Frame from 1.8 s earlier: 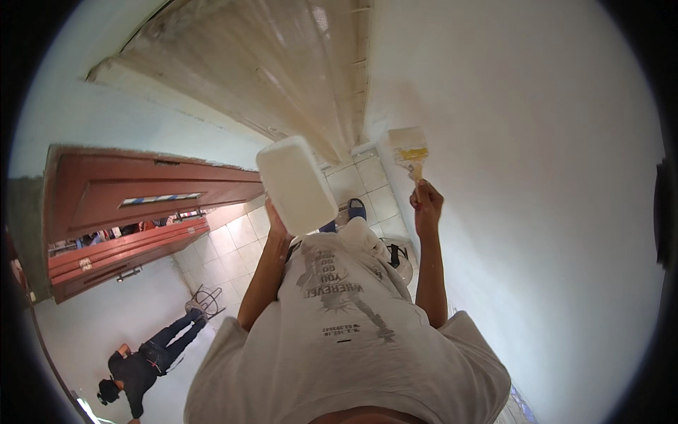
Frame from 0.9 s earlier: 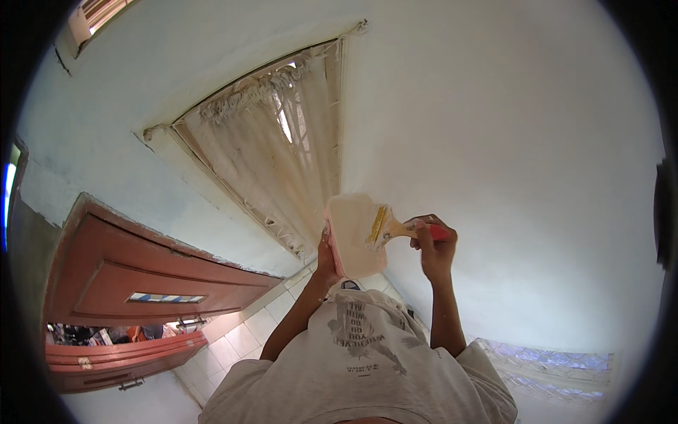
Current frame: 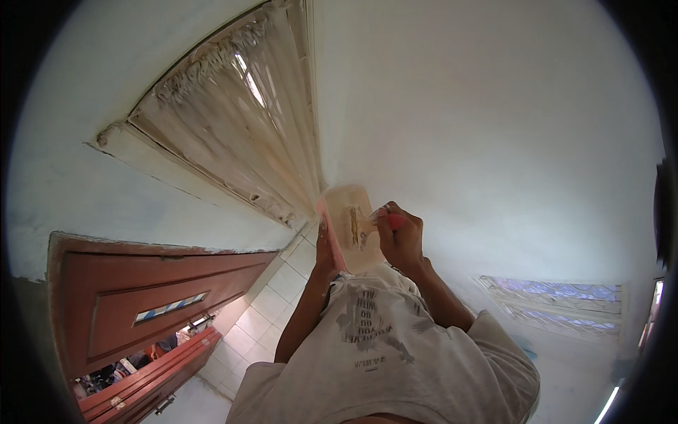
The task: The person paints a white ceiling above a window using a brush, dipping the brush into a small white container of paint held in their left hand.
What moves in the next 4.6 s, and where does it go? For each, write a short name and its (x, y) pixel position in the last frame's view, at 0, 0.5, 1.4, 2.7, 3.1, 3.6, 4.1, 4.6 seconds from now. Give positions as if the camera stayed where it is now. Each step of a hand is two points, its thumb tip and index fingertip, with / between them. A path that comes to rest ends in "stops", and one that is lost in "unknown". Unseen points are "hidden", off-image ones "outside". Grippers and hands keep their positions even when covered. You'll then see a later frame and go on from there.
wooden paintbrush with red-tipped handle: (367, 225) (379, 233) (391, 229) (333, 290) (336, 305) (355, 291) (361, 281) (358, 282)
small white and pink paint container: (351, 228) (360, 234) (350, 242) (320, 285) (325, 298) (342, 288) (350, 279) (349, 277)
left hand: (321, 219)/(342, 206) (332, 221)/(357, 213) (328, 233)/(345, 226) (308, 279)/(319, 278) (313, 289)/(325, 290) (335, 278)/(341, 278) (340, 273)/(336, 267) (327, 266)/(323, 262)
right hand: (377, 211)/(380, 223) (393, 221)/(389, 229) (400, 222)/(398, 229) (338, 292)/(340, 288) (340, 307)/(342, 304) (358, 292)/(357, 290) stops

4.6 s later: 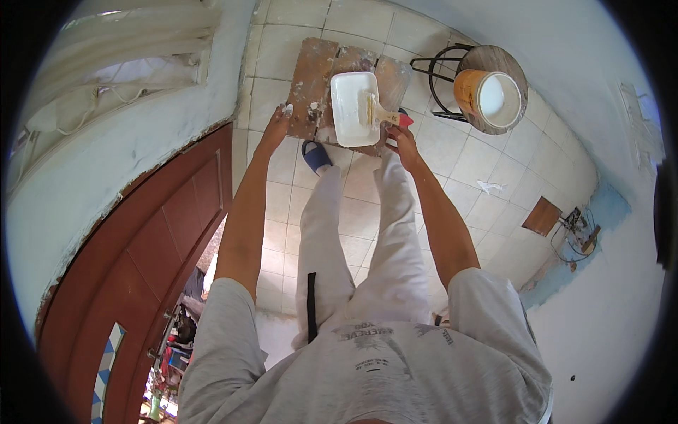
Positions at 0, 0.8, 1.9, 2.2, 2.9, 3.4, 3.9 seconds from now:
wooden paintbrush with red-tipped handle: (379, 112) (379, 112) (421, 187) (429, 252) (251, 287) (215, 229) outside
small white and pink paint container: (355, 109) (355, 109) (401, 182) (397, 232) (237, 238) (209, 193) outside
paint-stained square wooden stool: (345, 93) (393, 152) (424, 183) (424, 183) (424, 183) (424, 183) hidden
left hand: (291, 108)/(285, 102) (345, 167)/(337, 158) (387, 175)/(400, 172) (374, 232)/(393, 222) (170, 290)/(202, 252) (129, 250)/(151, 200) (97, 38)/outside
right hand: (386, 129)/(384, 123) (426, 181)/(423, 176) (440, 205)/(431, 205) (454, 279)/(448, 267) (216, 415)/(234, 403) (131, 396)/(164, 377) unknown

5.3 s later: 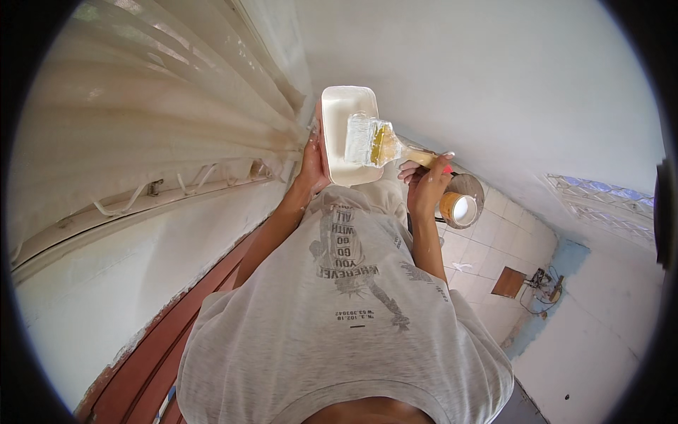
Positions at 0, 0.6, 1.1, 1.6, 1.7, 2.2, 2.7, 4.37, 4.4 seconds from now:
wooden paintbrush with red-tipped handle: (394, 147) (412, 88) (407, 97) (394, 98) (396, 101) (387, 96) (386, 95) (408, 88) (410, 88)
small white and pink paint container: (351, 136) (379, 102) (396, 116) (388, 121) (389, 121) (382, 126) stops
left hand: (318, 124)/(343, 116) (355, 96)/(373, 92) (379, 104)/(392, 98) (371, 105)/(383, 102) (368, 106)/(380, 100) (363, 111)/(373, 104) (371, 115)/(381, 110) (373, 119)/(386, 115) (372, 119)/(386, 113)
right hand: (450, 152)/(417, 156) (419, 64)/(415, 69) (380, 75)/(397, 73) (355, 74)/(385, 71) (355, 76)/(385, 73) (347, 64)/(377, 67) (349, 58)/(372, 63) (406, 43)/(412, 67) (413, 42)/(416, 66)

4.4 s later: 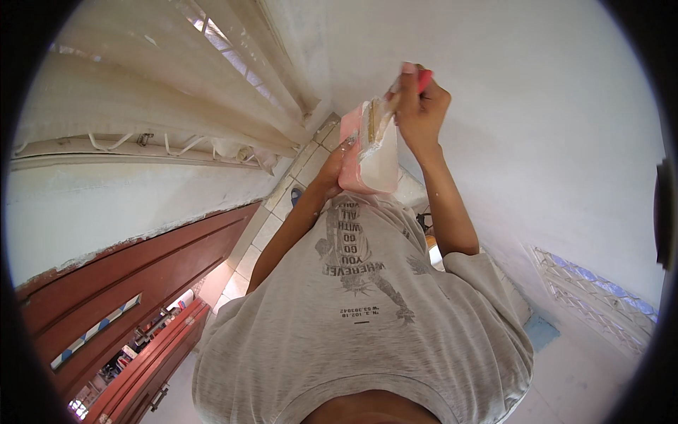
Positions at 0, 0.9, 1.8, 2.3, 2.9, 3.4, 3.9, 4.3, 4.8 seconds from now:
wooden paintbrush with red-tipped handle: (385, 112) (423, 138) (418, 135) (408, 137) (405, 142) (405, 141) (368, 121) (361, 119) (363, 114)
small white and pink paint container: (369, 149) (366, 149) (362, 150) (362, 148) (357, 146) (359, 147) (377, 164) stops
left hand: (355, 137)/(373, 136) (339, 136)/(368, 134) (330, 143)/(357, 136) (326, 142)/(358, 134) (327, 143)/(358, 133) (330, 143)/(357, 132) (350, 146)/(373, 147) (352, 143)/(371, 145) (356, 143)/(375, 144)
right hand: (399, 66)/(399, 92) (493, 133)/(461, 135) (485, 145)/(451, 138) (487, 142)/(446, 132) (477, 142)/(440, 136) (439, 125)/(435, 120) (338, 85)/(360, 81) (327, 84)/(349, 81) (336, 70)/(358, 78)

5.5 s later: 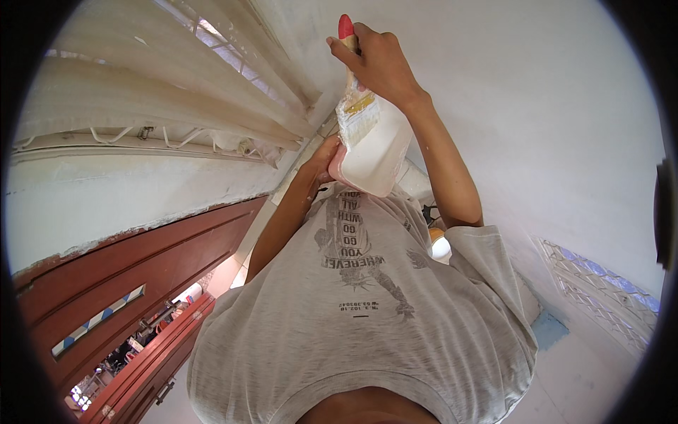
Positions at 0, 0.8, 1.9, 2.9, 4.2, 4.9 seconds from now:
wooden paintbrush with red-tipped handle: (355, 92) (358, 103) (380, 106) (396, 115) (371, 116) (377, 129)
small white and pink paint container: (372, 148) (374, 157) (378, 157) (351, 128) (354, 116) (357, 113)
left hand: (351, 130)/(369, 131) (356, 136)/(372, 139) (360, 135)/(376, 139) (329, 113)/(372, 119) (324, 112)/(352, 105) (324, 109)/(350, 104)
right hand: (331, 45)/(356, 56) (333, 66)/(358, 62) (374, 63)/(392, 66) (441, 129)/(431, 116) (415, 127)/(406, 120) (420, 135)/(411, 129)

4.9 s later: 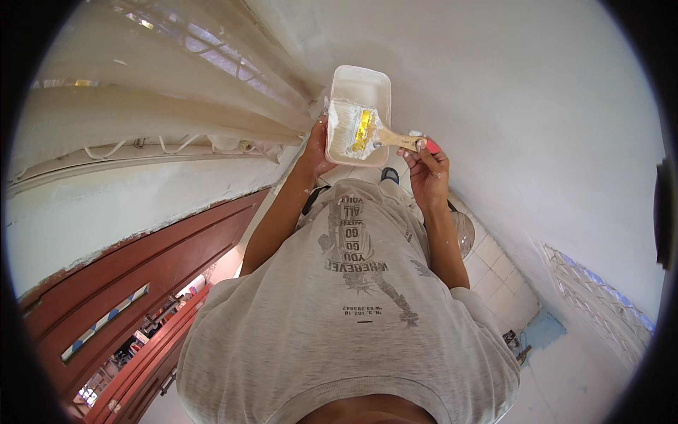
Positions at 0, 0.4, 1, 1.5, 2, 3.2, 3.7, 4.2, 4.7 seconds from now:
wooden paintbrush with red-tipped handle: (378, 135) (380, 137) (384, 138) (384, 136) (409, 123) (389, 135) (395, 142) (368, 119) (344, 77)
small white and pink paint container: (358, 116) (358, 116) (360, 116) (359, 116) (356, 120) (353, 118) (342, 134) (308, 191) (303, 203)
left hand: (324, 112)/(351, 106) (327, 108)/(353, 104) (333, 110)/(358, 107) (332, 109)/(355, 106) (329, 114)/(351, 108) (326, 113)/(351, 104) (310, 132)/(335, 123) (285, 184)/(299, 177) (283, 196)/(295, 192)
right hand: (422, 143)/(413, 136) (422, 145)/(412, 138) (423, 147)/(413, 140) (421, 146)/(414, 141) (459, 135)/(452, 129) (410, 136)/(413, 130) (430, 143)/(418, 143) (389, 128)/(381, 124) (350, 81)/(352, 82)

